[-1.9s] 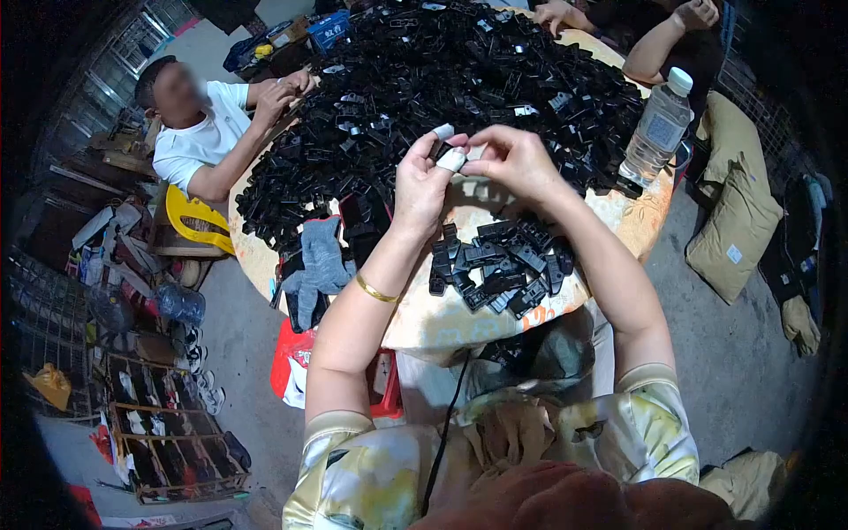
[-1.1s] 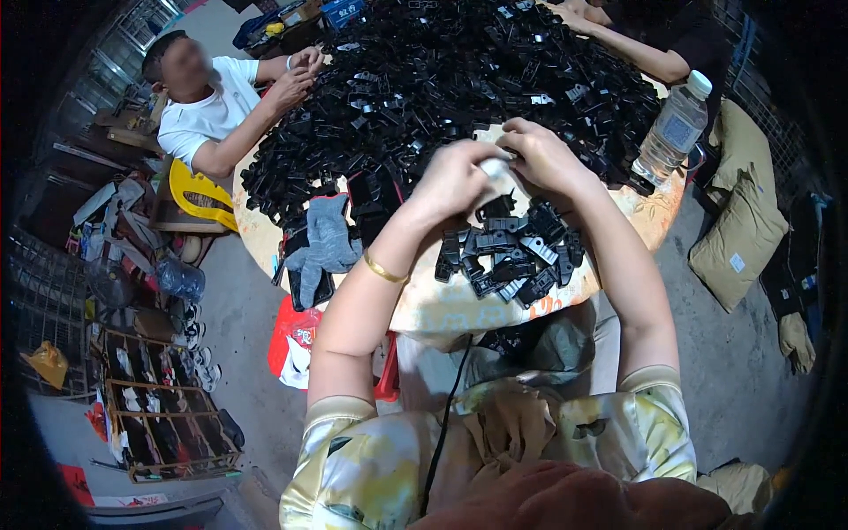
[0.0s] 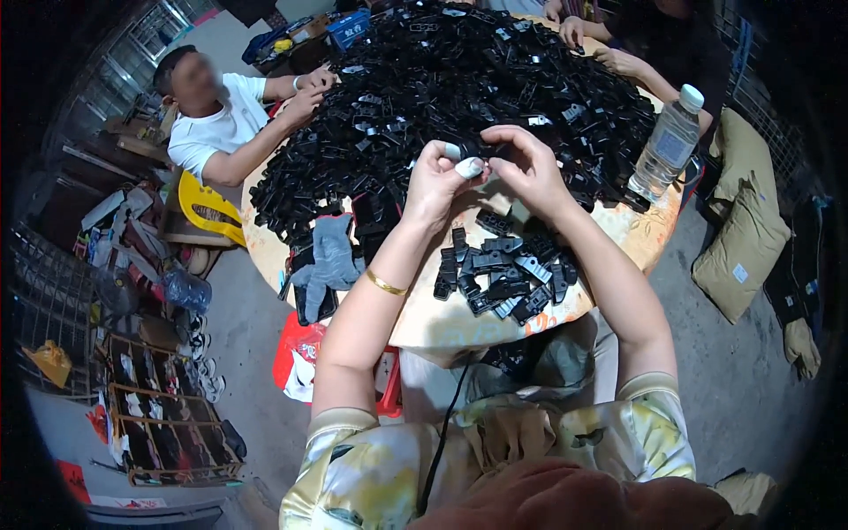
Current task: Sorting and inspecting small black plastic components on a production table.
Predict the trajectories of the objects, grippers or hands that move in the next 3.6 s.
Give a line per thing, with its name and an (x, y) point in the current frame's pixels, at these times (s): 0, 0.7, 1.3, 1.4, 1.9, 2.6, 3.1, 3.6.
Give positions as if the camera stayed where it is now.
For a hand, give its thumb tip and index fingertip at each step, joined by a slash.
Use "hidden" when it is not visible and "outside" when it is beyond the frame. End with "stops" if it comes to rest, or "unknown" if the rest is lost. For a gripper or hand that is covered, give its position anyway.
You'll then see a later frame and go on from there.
black plastic clip: (480, 152) (464, 148) (464, 163) (486, 180) (494, 219) stops
black plastic clip: hidden hidden hidden hidden (462, 161) (479, 138) (472, 147) (464, 149)
left hand: (476, 161)/(463, 154) (472, 160)/(467, 147) (471, 156)/(453, 126) (492, 198)/(490, 172) (450, 166)/(453, 154) (476, 147)/(478, 135) (470, 161)/(471, 141) (471, 146)/(464, 124)
right hand: (497, 161)/(487, 138) (482, 163)/(481, 138) (522, 123)/(514, 109) (537, 117)/(534, 105) (504, 170)/(502, 149) (492, 151)/(494, 126) (490, 162)/(487, 133) (498, 142)/(494, 120)

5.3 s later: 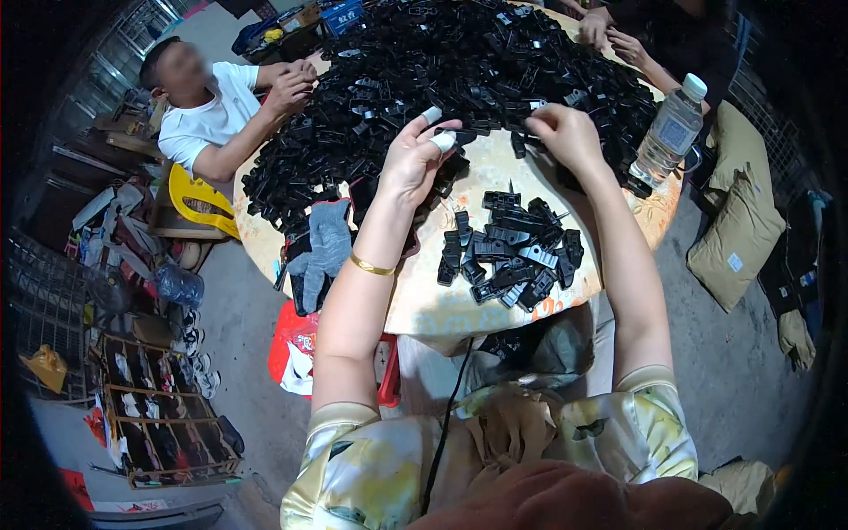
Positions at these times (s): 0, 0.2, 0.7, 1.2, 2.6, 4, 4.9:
black plastic clip: (457, 135) (474, 137) (479, 144) (478, 147) (502, 197) (502, 197) hidden
black plastic clip: hidden hidden hidden hidden (473, 131) (450, 131) (470, 138)
left hand: (450, 137)/(435, 110) (467, 143)/(451, 103) (460, 132)/(468, 112) (465, 138)/(473, 124) (469, 141)/(473, 131) (461, 143)/(453, 108) (480, 143)/(466, 118)
right hand: (532, 121)/(537, 116) (514, 147)/(520, 141) (498, 144)/(491, 126) (496, 151)/(488, 137) (528, 149)/(531, 137) (515, 174)/(494, 141) (487, 153)/(478, 115)

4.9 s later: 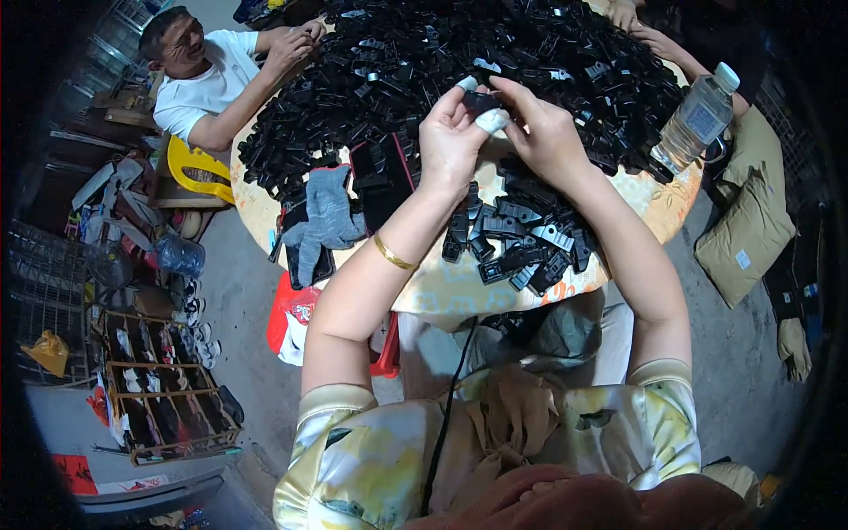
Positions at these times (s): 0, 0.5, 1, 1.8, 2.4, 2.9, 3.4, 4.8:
black plastic clip: (482, 103) (518, 158) hidden hidden hidden hidden hidden hidden
black plastic clip: hidden (516, 111) (522, 115) (504, 110) (487, 107) (481, 113) (469, 119) (542, 166)
left hand: (494, 109)/(478, 81) (520, 166)/(525, 133) (523, 180)/(536, 170) (491, 126)/(482, 112) (491, 122)/(479, 89) (480, 123)/(472, 109) (487, 116)/(488, 102) (536, 182)/(536, 149)
right hand: (500, 120)/(493, 79) (530, 103)/(529, 84) (525, 122)/(530, 105) (503, 127)/(503, 93) (505, 109)/(498, 87) (493, 120)/(492, 98) (491, 134)/(488, 110) (537, 94)/(530, 71)

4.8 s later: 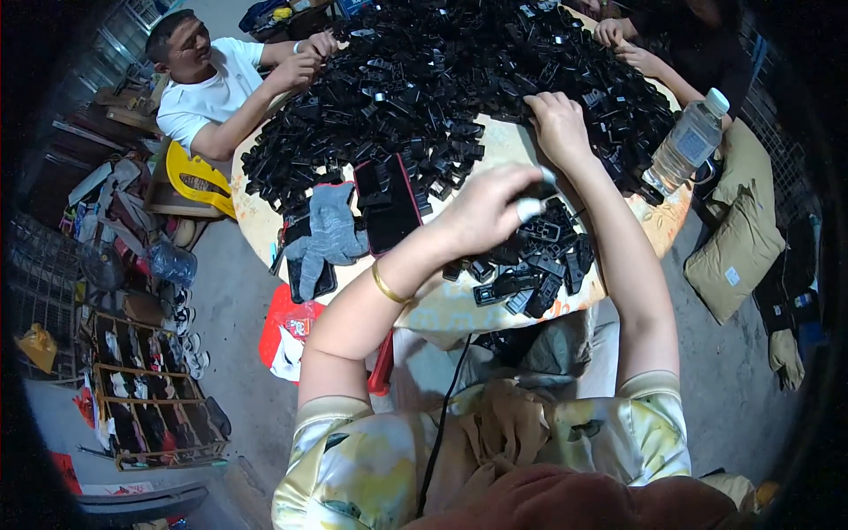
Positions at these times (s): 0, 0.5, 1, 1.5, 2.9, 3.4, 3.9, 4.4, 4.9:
black plastic clip: hidden hidden hidden hidden hidden (463, 157) (485, 141) (482, 131) (486, 125)
left hand: (532, 206)/(534, 174) (475, 164)/(478, 143) (493, 160)/(478, 140) (483, 150)/(470, 131) (544, 243)/(544, 200) (449, 163)/(451, 144) (471, 147)/(478, 126) (467, 135)/(474, 125) (475, 135)/(473, 115)
right hand: (534, 120)/(528, 98) (508, 140)/(509, 121) (503, 137)/(509, 114) (503, 143)/(495, 122) (541, 123)/(536, 107) (501, 136)/(499, 124) (498, 130)/(490, 115) (492, 144)/(491, 119) (504, 136)/(505, 112)

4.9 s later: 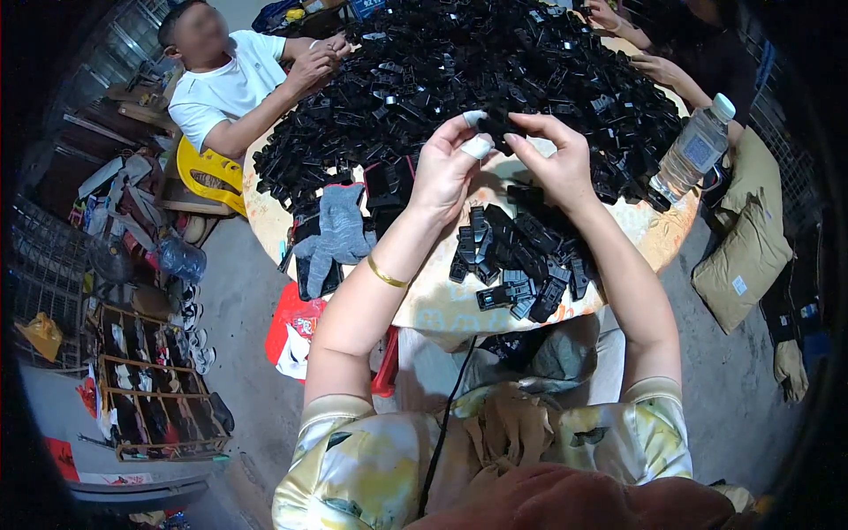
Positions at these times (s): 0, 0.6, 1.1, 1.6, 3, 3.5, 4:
black plastic clip: (496, 129) (498, 127) (473, 141) hidden hidden hidden hidden
bunch of black plastic clips: (522, 258) (522, 258) (522, 258) (546, 279) (557, 334) hidden hidden
small bunch of black plastic clips: hidden hidden hidden hidden (539, 222) (539, 222) (558, 258)
left hand: (485, 138)/(483, 118) (484, 134)/(483, 114) (474, 129)/(471, 108) (549, 236)/(564, 195) (538, 337)/(531, 278) (521, 382)/(545, 359) (549, 264)/(555, 218)
right hand: (514, 140)/(515, 116) (510, 142)/(515, 123) (511, 138)/(512, 114) (514, 151)/(515, 136) (545, 349)/(559, 292) (573, 373)/(585, 342) (543, 275)/(567, 221)

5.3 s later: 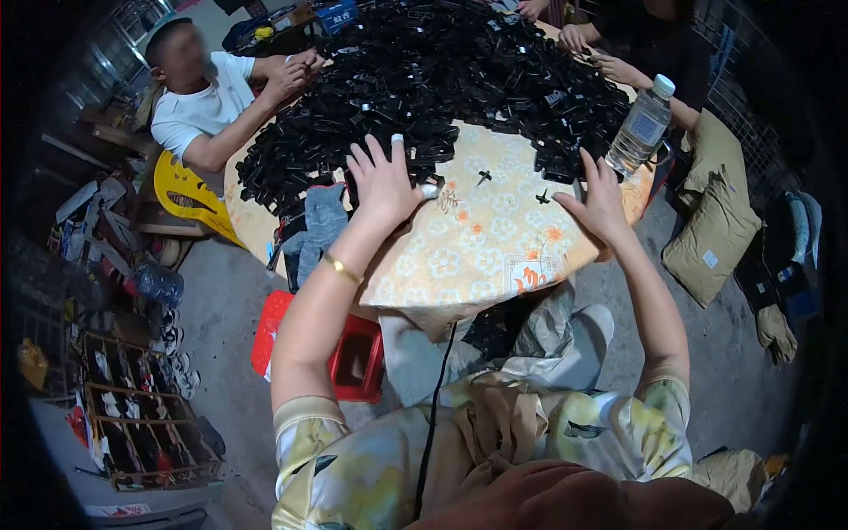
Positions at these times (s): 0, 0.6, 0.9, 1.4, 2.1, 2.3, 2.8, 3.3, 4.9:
black plastic clip part: hidden hidden hidden hidden (508, 139) (508, 143) (475, 151) (477, 140) hidden
left hand: (434, 192)/(399, 139) (461, 141)/(449, 115) (495, 197)/(499, 165) (454, 163)/(461, 139) (472, 159)/(473, 149) (465, 165)/(460, 142) (459, 146)/(475, 144) (461, 149)/(450, 125) (460, 146)/(452, 124)
right hand: (565, 195)/(585, 152) (484, 175)/(470, 141) (512, 84)/(519, 60) (471, 113)/(464, 98) (507, 102)/(491, 114) (503, 118)/(494, 112) (469, 132)/(458, 125) (486, 131)/(477, 109) (498, 118)/(501, 95)

